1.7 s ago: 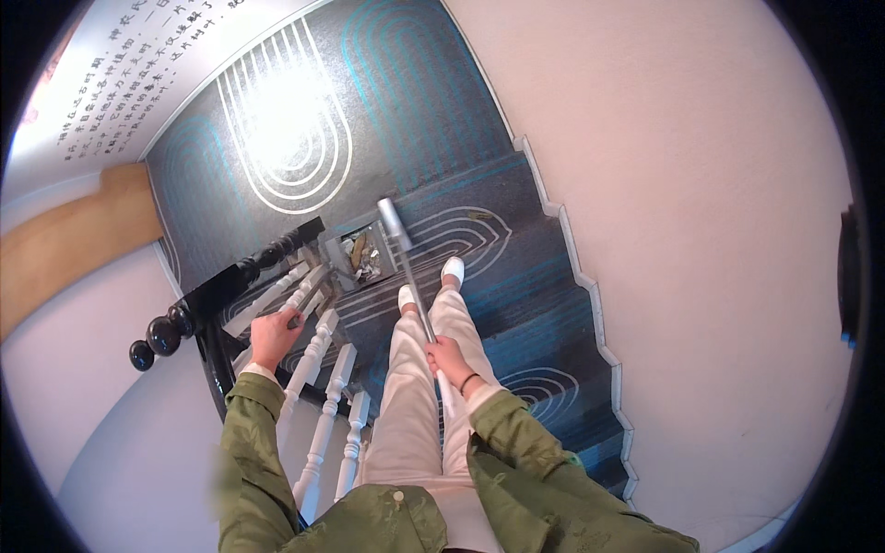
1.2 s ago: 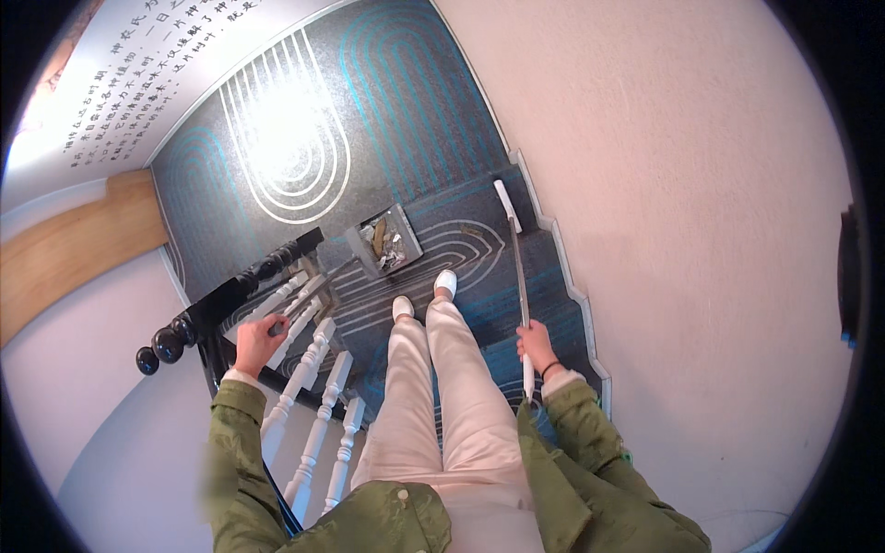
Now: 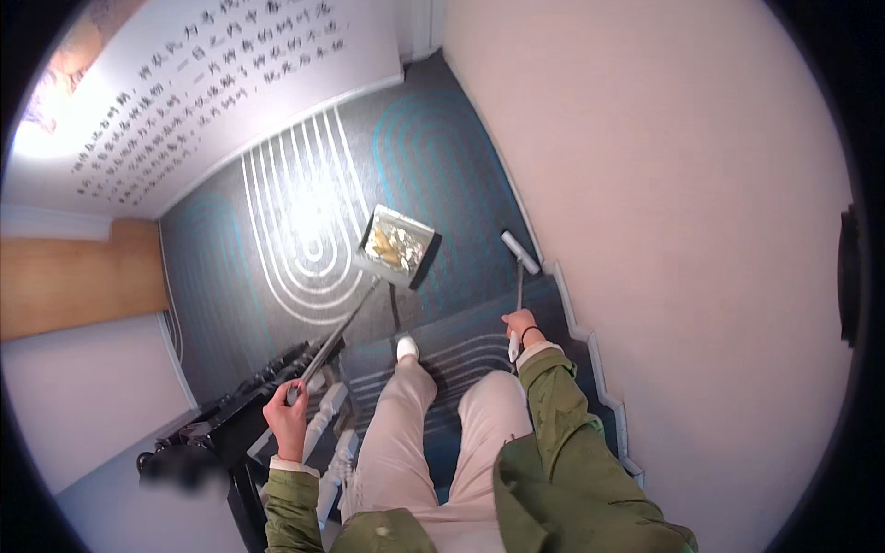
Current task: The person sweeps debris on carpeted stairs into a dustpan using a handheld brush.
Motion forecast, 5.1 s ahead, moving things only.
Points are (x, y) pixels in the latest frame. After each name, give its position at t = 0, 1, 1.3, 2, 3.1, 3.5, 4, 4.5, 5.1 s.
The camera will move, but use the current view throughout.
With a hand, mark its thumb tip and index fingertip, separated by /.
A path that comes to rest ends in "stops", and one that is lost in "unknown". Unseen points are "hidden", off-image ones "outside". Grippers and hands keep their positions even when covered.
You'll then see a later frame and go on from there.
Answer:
long-handled white broom: (520, 253) (493, 215) (444, 214) (494, 222) (349, 260) (488, 177) (349, 202) (451, 130) (409, 77)
long-handled gray dustpan: (396, 247) (405, 260) (405, 258) (389, 263) (324, 276) (324, 254) (312, 249) (304, 207) (301, 185)
left hand: (302, 387)/(298, 385) (317, 332)/(315, 325) (330, 330)/(327, 322) (326, 331)/(324, 325) (244, 353)/(246, 340) (243, 333)/(246, 317) (256, 332)/(259, 320) (228, 304)/(230, 305) (226, 278)/(227, 272)
right hand: (505, 313)/(507, 322) (497, 320)/(501, 320) (502, 336)/(503, 328) (511, 326)/(509, 327) (382, 357)/(380, 359) (473, 238)/(471, 246) (416, 306)/(419, 311) (435, 203)/(442, 203) (433, 136)/(436, 140)

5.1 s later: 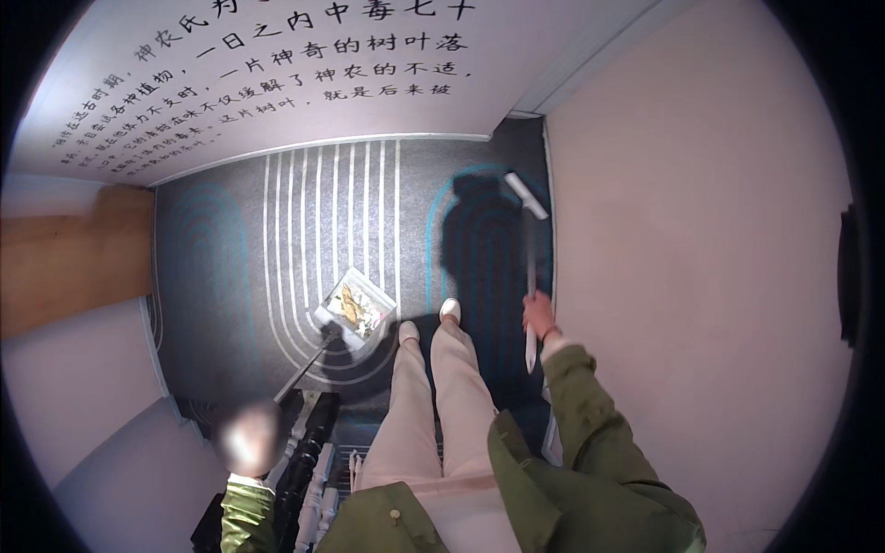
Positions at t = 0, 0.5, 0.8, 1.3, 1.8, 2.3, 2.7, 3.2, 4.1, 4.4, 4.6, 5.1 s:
long-handled white broom: (527, 196) (402, 210) (532, 164) (330, 211) (410, 157) (216, 257) (409, 120) (184, 212) (160, 209) (156, 323) (134, 292) (153, 317)
long-handled gray dustpan: (354, 310) (363, 280) (361, 275) (304, 275) (230, 291) (188, 324) (172, 265) (153, 277) (136, 321) (128, 351) (126, 347) (121, 354)
left hand: (260, 425)/(258, 413) (273, 411)/(269, 400) (269, 413)/(265, 411) (233, 399)/(232, 401) (201, 423)/(201, 423) (179, 419)/(177, 417) (159, 399)/(159, 399) (132, 396)/(132, 398) (135, 410)/(134, 410) (138, 420)/(136, 420) (136, 419)/(135, 419) (128, 418)/(128, 420)
right hand: (524, 296)/(524, 302) (497, 345)/(498, 346) (506, 251)/(511, 258) (463, 315)/(461, 310) (396, 235)/(398, 242) (313, 316)/(317, 318) (380, 201)/(383, 204) (222, 272)/(226, 276) (197, 261)/(204, 260) (191, 353)/(192, 354) (161, 294)/(168, 296) (180, 340)/(186, 339)

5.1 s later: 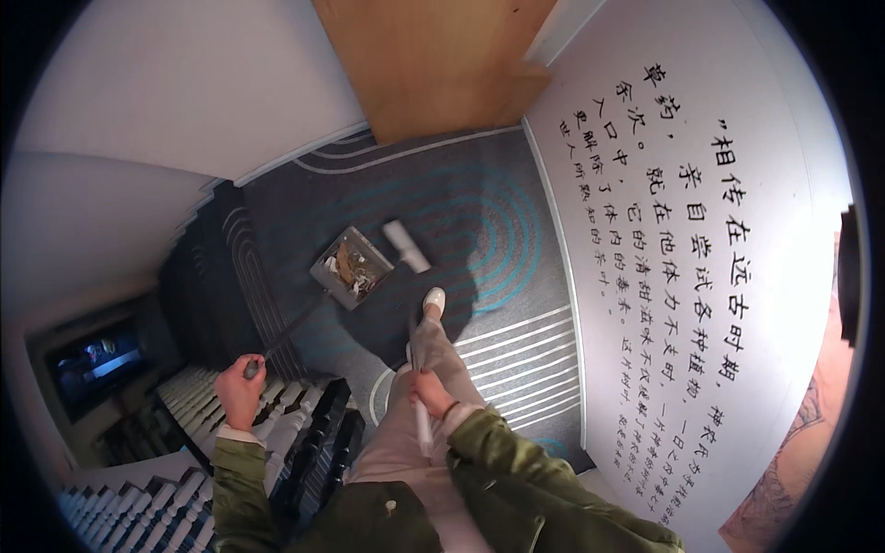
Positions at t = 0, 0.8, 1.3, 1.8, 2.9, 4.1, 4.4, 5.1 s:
long-handled white broom: (407, 246) (328, 199) (530, 177) (412, 206) (283, 199) (205, 221) (244, 290) (475, 354)
long-handled gray dustpan: (350, 268) (293, 226) (274, 216) (250, 236) (234, 287) (307, 364) (372, 389) (490, 426)
left hand: (261, 363)/(257, 360) (208, 317)/(204, 315) (197, 316)/(193, 307) (187, 332)/(184, 324) (221, 455)/(225, 457) (412, 473)/(422, 473) (514, 428)/(516, 422) (644, 388)/(643, 384)
right hand: (418, 368)/(418, 367) (362, 318)/(366, 326) (494, 271)/(493, 271) (446, 355)/(440, 360) (263, 295)/(265, 304) (257, 211)/(258, 214) (272, 259)/(276, 258) (469, 290)/(473, 290)

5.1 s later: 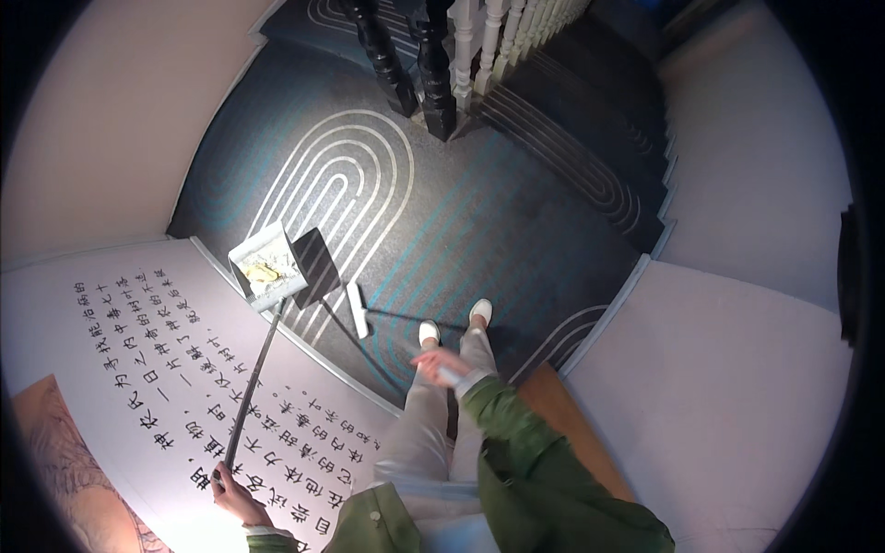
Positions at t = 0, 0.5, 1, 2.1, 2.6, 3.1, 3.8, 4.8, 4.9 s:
long-handled white broom: (358, 311) (487, 176) (266, 232) (315, 127) (211, 64) (305, 67) (314, 75) (321, 64) (335, 59)
long-handled gray dustpan: (268, 267) (284, 288) (227, 260) (172, 185) (182, 153) (211, 128) (219, 139) (221, 144) (230, 144)
left hand: (218, 469)/(222, 467) (234, 464)/(242, 473) (183, 418)/(189, 424) (115, 299)/(118, 304) (118, 233)/(119, 238) (115, 183)/(116, 188) (116, 164)/(115, 172) (119, 162)/(119, 170) (122, 159)/(122, 167)
right hand: (427, 357)/(424, 362) (520, 344)/(519, 345) (350, 264)/(346, 266) (344, 206)/(347, 212) (225, 105)/(226, 108) (262, 144)/(259, 142) (223, 139)/(220, 141) (224, 119)/(223, 123) (241, 119)/(239, 121)

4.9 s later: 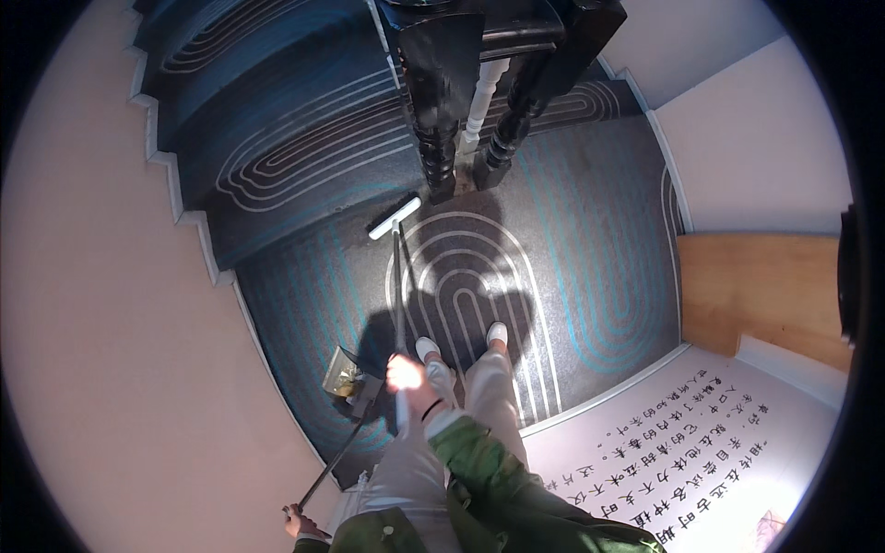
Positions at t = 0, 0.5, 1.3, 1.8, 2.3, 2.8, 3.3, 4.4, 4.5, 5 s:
long-handled white broom: (396, 218) (359, 233) (410, 296) (445, 288) (478, 236) (383, 328) (473, 117) (507, 81) (540, 152) (576, 82)
long-handled gray dustpan: (350, 380) (354, 381) (337, 404) (338, 414) (366, 415) (396, 397) (416, 382) (564, 164) (572, 153) (596, 146)
left hand: (288, 509)/(297, 512) (293, 507)/(300, 511) outside outside outside outside outside (482, 537)/(463, 528) (526, 514)/(506, 503) (573, 448)/(547, 439)
right hand: (392, 365)/(393, 368) (412, 360)/(400, 360) (507, 347)/(499, 343) (575, 361)/(572, 362) (586, 255)/(588, 258) (473, 350)/(478, 351) (734, 263)/(731, 263) (720, 234)/(701, 206) (776, 269)/(755, 237) (722, 279)/(717, 264)

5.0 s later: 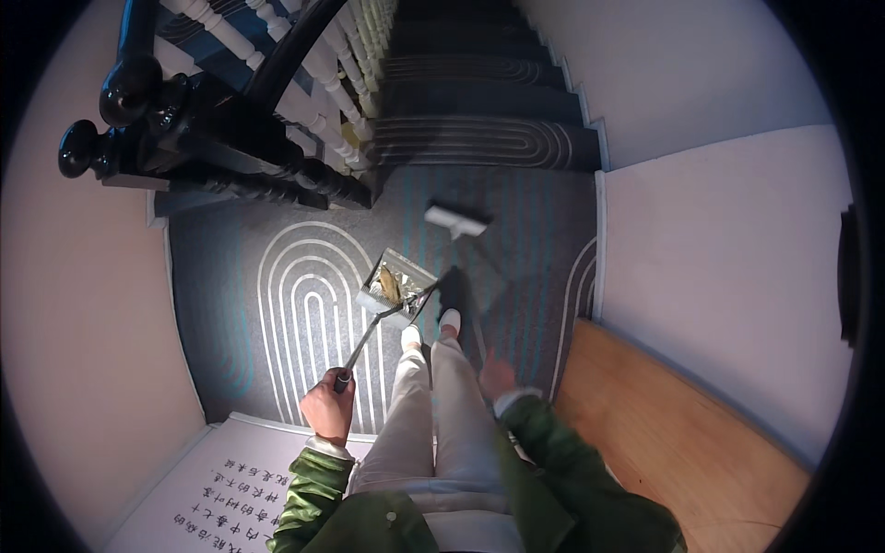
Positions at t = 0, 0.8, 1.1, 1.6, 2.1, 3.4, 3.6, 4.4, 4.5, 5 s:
long-handled white broom: (455, 223) (448, 244) (479, 232) (387, 279) (395, 273) (456, 259) (343, 332) (420, 81) (403, 88) (513, 89)
long-handled gray dustpan: (397, 288) (402, 293) (398, 298) (375, 312) (358, 330) (331, 354) (321, 359) (405, 184) (423, 166) (453, 108)
left hand: (352, 378)/(345, 372) (320, 380)/(315, 375) (326, 378)/(322, 371) (301, 396)/(298, 392) (278, 428)/(274, 424) (276, 467)/(272, 465) (277, 465)/(274, 465) (304, 371)/(298, 373) (320, 347)/(315, 343) (346, 187)/(337, 186)
right hand: (494, 361)/(499, 353) (464, 384)/(471, 370) (518, 394)/(521, 381) (456, 431)/(457, 420) (439, 398)/(441, 392) (483, 385)/(485, 383) (420, 435)/(423, 433) (468, 158)/(470, 163) (450, 147)/(451, 152) (564, 162)/(563, 167)

